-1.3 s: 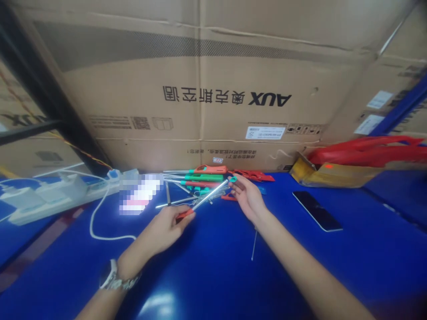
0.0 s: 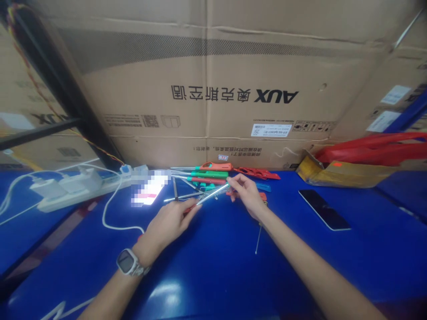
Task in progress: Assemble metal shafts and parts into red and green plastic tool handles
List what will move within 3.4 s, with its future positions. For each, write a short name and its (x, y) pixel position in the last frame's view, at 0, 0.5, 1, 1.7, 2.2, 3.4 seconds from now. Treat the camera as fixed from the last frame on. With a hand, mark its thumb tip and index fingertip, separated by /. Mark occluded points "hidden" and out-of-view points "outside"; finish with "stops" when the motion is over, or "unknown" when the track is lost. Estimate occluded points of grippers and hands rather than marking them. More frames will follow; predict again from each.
red-handled lighter with metal shaft: (189, 209) (189, 212) (204, 204) (204, 202) (208, 200) (206, 195)
small green plastic collar: (231, 182) (231, 184) (222, 189) (209, 197) (211, 198) (204, 188)
left hand: (200, 208)/(195, 215) (201, 208)/(196, 216) (207, 206)/(205, 209) (214, 205)/(210, 208) (209, 207)/(210, 190) (213, 178)/(212, 193)

